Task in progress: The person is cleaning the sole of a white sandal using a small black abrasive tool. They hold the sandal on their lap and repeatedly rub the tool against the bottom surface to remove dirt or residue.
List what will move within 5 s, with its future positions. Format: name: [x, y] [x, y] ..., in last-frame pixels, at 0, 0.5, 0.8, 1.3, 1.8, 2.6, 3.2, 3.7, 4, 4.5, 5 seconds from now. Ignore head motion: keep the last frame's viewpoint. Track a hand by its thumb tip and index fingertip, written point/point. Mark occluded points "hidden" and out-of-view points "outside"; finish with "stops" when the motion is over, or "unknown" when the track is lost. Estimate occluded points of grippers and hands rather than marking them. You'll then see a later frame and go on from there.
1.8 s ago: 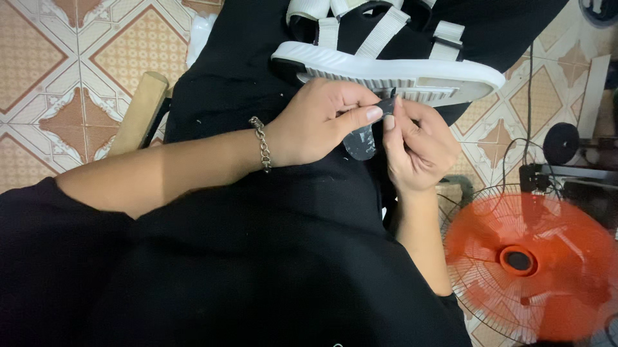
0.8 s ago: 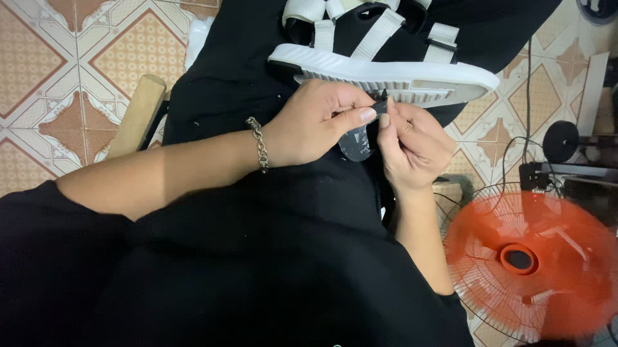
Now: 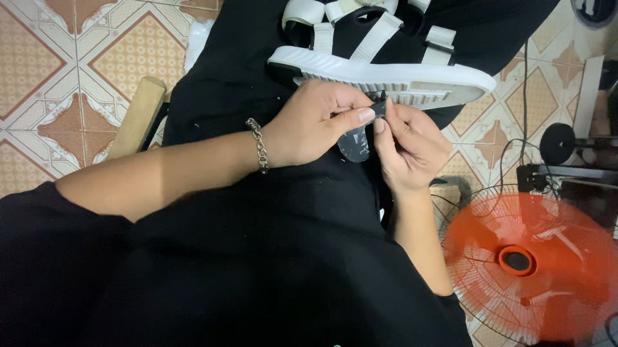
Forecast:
left hand: [370, 106]/[375, 124] [372, 107]/[376, 122] [372, 109]/[376, 123] [360, 109]/[366, 119] [360, 112]/[365, 121] [364, 113]/[365, 129] [370, 115]/[366, 134] [365, 110]/[367, 121] [358, 106]/[359, 118] [360, 110]/[362, 124] [364, 113]/[355, 135]
right hand: [377, 116]/[379, 107] [379, 115]/[380, 106] [386, 111]/[383, 106] [382, 111]/[386, 114] [395, 114]/[380, 120] [391, 119]/[387, 127] [389, 127]/[389, 126] [403, 123]/[401, 126] [385, 113]/[389, 114] [390, 109]/[381, 118] [394, 123]/[390, 124]

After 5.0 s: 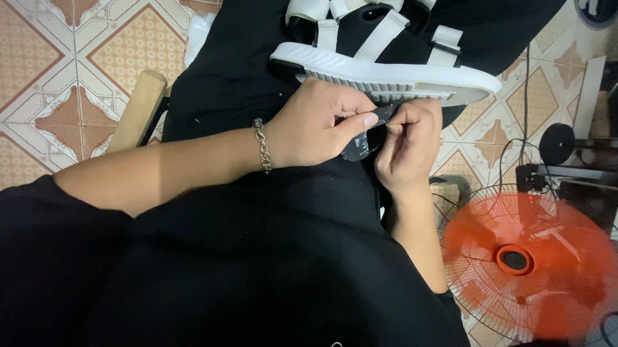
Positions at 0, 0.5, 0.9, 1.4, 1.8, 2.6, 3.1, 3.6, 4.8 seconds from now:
left hand: [368, 111]/[358, 133] [365, 101]/[366, 119] [373, 101]/[367, 125] [373, 99]/[361, 124] [374, 107]/[377, 124] [369, 110]/[368, 129] [370, 110]/[363, 132] [367, 114]/[366, 132] [370, 105]/[362, 130]
right hand: [399, 121]/[394, 123] [377, 113]/[385, 111] [377, 116]/[382, 117] [381, 112]/[389, 116] [379, 116]/[401, 94] [380, 124]/[381, 98] [384, 122]/[384, 97] [383, 126]/[379, 102] [382, 122]/[380, 101]

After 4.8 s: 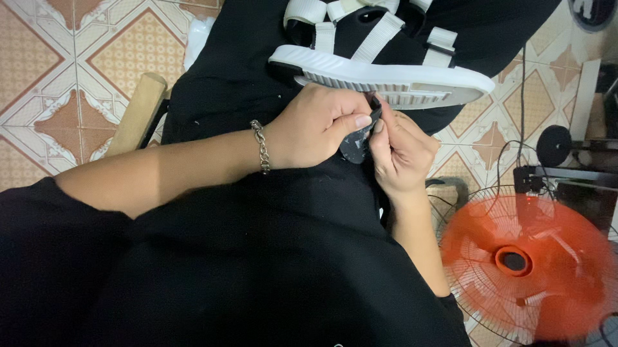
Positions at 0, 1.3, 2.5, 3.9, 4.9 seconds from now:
left hand: [367, 106]/[359, 131] [365, 110]/[345, 134] [366, 108]/[352, 133] [365, 130]/[390, 119] [365, 122]/[383, 111]
right hand: [379, 123]/[377, 103] [397, 112]/[381, 121] [376, 123]/[387, 116] [401, 136]/[395, 132] [382, 118]/[387, 121]

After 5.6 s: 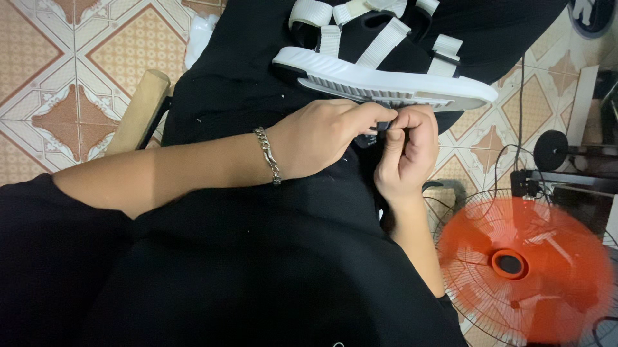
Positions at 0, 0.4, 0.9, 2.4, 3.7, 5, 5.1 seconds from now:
left hand: [369, 128]/[386, 120] [374, 132]/[394, 118] [372, 125]/[403, 94] [376, 112]/[380, 123] [369, 115]/[371, 127] [374, 107]/[377, 122] [374, 108]/[376, 123]
right hand: [397, 128]/[392, 129] [408, 124]/[402, 126] [424, 118]/[405, 112] [398, 114]/[390, 116] [389, 115]/[380, 126] [381, 119]/[377, 118] [377, 119]/[376, 119]

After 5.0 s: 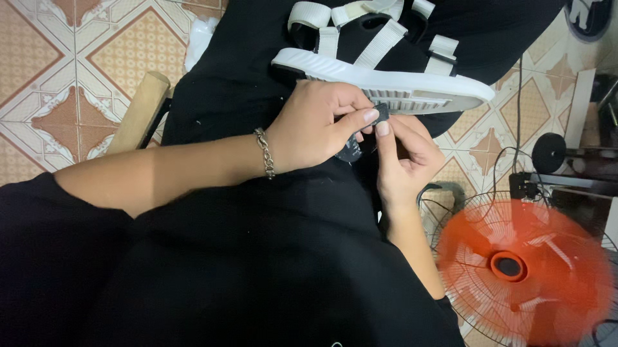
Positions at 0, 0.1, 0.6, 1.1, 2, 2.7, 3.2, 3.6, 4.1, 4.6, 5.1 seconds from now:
curved black rubber sole piece: [362, 129] [362, 129] [360, 130] [364, 123] [373, 121] [376, 126] [372, 125] [374, 123] [378, 123] [376, 125] [370, 122]
left hand: [372, 110]/[376, 124] [372, 111]/[375, 125] [368, 108]/[367, 127] [377, 122]/[387, 96] [378, 111]/[382, 121] [370, 120]/[372, 127] [378, 117]/[373, 122] [384, 128]/[386, 123] [380, 119]/[377, 123] [370, 120]/[373, 124] [367, 107]/[367, 110]
right hand: [379, 121]/[375, 121] [376, 122]/[374, 122] [376, 117]/[370, 120] [398, 112]/[389, 128] [397, 121]/[397, 159] [388, 126]/[381, 158] [395, 124]/[392, 159] [402, 123]/[401, 158] [394, 125]/[392, 161] [394, 124]/[387, 158] [400, 120]/[396, 159]

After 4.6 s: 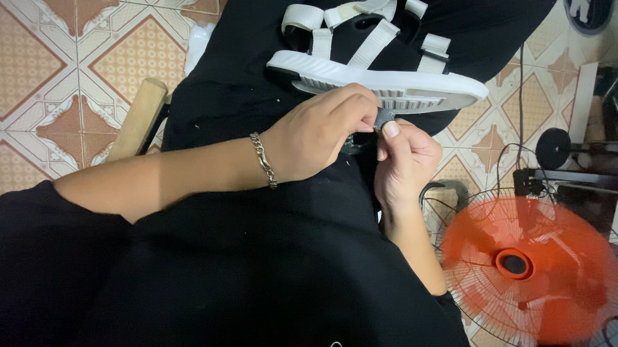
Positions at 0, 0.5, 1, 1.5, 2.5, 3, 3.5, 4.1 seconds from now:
left hand: [363, 120]/[366, 124] [360, 107]/[360, 111] [376, 128]/[374, 119] [368, 116]/[372, 123] [370, 126]/[373, 127] [365, 130]/[361, 135] [371, 129]/[364, 132] [370, 125]/[381, 94]
right hand: [388, 124]/[383, 158] [395, 119]/[392, 158] [397, 120]/[396, 156] [390, 122]/[386, 158] [386, 130]/[379, 156] [382, 133]/[380, 153] [382, 133]/[381, 152] [406, 117]/[400, 146]

